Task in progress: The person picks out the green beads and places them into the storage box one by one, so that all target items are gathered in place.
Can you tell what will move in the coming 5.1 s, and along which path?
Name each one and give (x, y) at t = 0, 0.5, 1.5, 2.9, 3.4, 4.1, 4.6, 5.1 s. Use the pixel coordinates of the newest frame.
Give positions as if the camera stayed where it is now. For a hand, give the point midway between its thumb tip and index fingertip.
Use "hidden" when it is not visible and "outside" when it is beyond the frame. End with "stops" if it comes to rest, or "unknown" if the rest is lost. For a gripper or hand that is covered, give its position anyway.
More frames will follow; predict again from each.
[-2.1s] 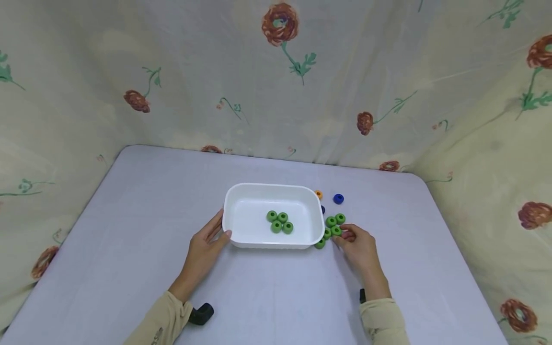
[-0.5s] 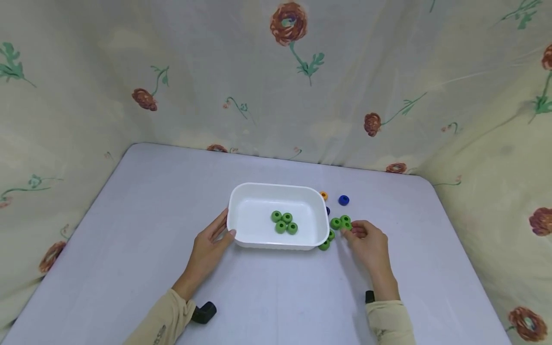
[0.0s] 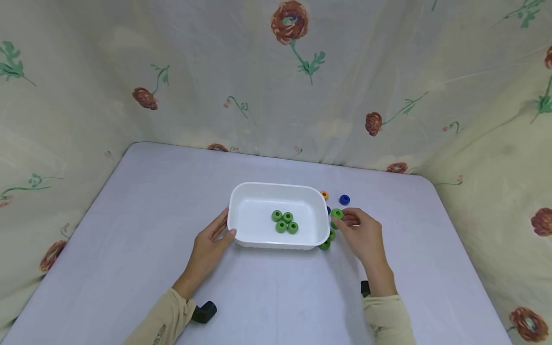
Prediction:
green bead: (336, 214) (316, 210) hidden hidden (301, 214) (297, 218) stops
right hand: (339, 213) (319, 211) (306, 207) (310, 209) (307, 210) (302, 216) (305, 213) (332, 205)

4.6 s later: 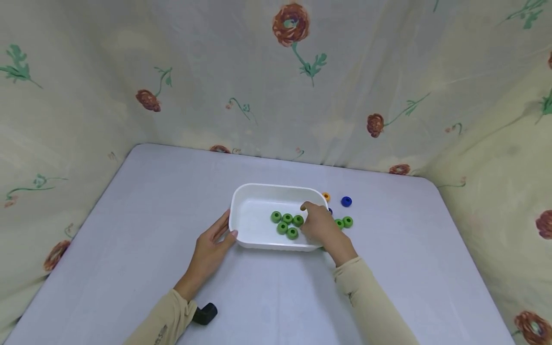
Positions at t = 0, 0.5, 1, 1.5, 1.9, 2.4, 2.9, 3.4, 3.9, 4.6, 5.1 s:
green bead: (348, 221) (348, 221) (348, 221) (348, 221) (348, 221) (348, 222) (348, 222) (347, 221) (348, 221) (348, 215) (340, 206)
right hand: (306, 215) (333, 207) (348, 217) (353, 220) (353, 221) (352, 220) (349, 219) (348, 218) (349, 217) (349, 211) (342, 204)

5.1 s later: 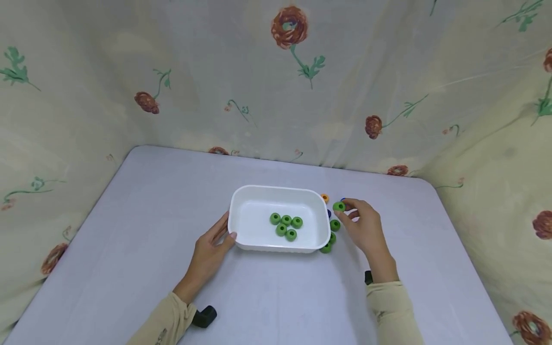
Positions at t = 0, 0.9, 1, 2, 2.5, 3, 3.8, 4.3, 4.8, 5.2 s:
green bead: (339, 207) (304, 222) (304, 225) (299, 228) stops
right hand: (341, 205) (307, 222) (306, 225) (303, 228) (307, 221) (342, 213) (346, 223) (339, 222) stops

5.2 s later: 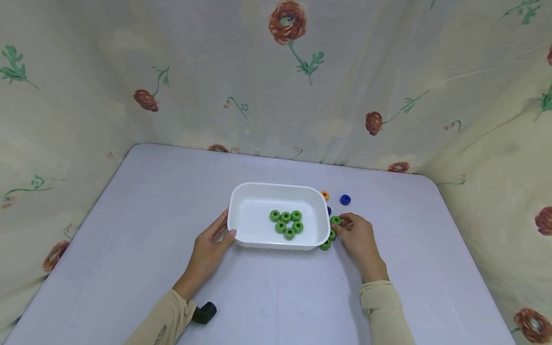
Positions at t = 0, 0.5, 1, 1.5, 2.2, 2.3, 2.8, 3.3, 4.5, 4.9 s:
green bead: (336, 221) (337, 219) (338, 216) (335, 210) (314, 214) (312, 215) (307, 224) (300, 224) stops
right hand: (338, 218) (339, 217) (341, 213) (337, 209) (318, 213) (315, 214) (313, 224) (309, 226) (322, 205) (337, 215)

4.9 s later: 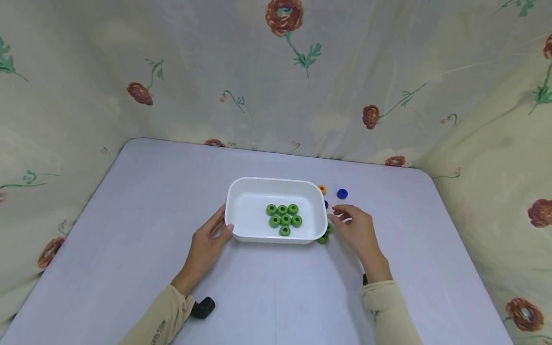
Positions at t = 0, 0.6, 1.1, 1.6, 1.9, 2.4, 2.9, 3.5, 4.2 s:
green bead: (329, 229) (329, 229) (330, 227) (329, 227) (330, 227) (338, 218) (333, 206) (308, 212) (305, 219)
right hand: (334, 210) (334, 221) (331, 224) (330, 224) (330, 223) (340, 216) (336, 205) (311, 211) (311, 219)

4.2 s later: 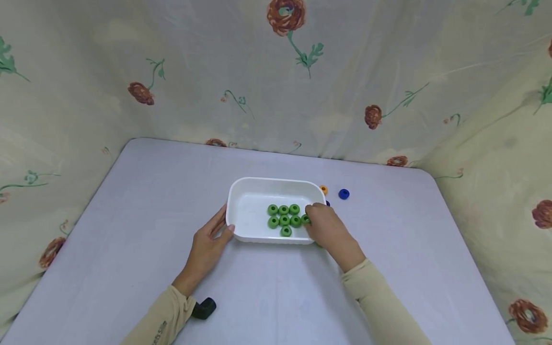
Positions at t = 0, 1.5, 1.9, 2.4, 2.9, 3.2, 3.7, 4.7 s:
green bead: (323, 242) (323, 242) (323, 242) (323, 242) (323, 242) (322, 240) (324, 241) (344, 223)
right hand: (312, 220) (309, 206) (331, 209) (333, 219) (329, 229) (326, 233) (326, 237) (345, 220)

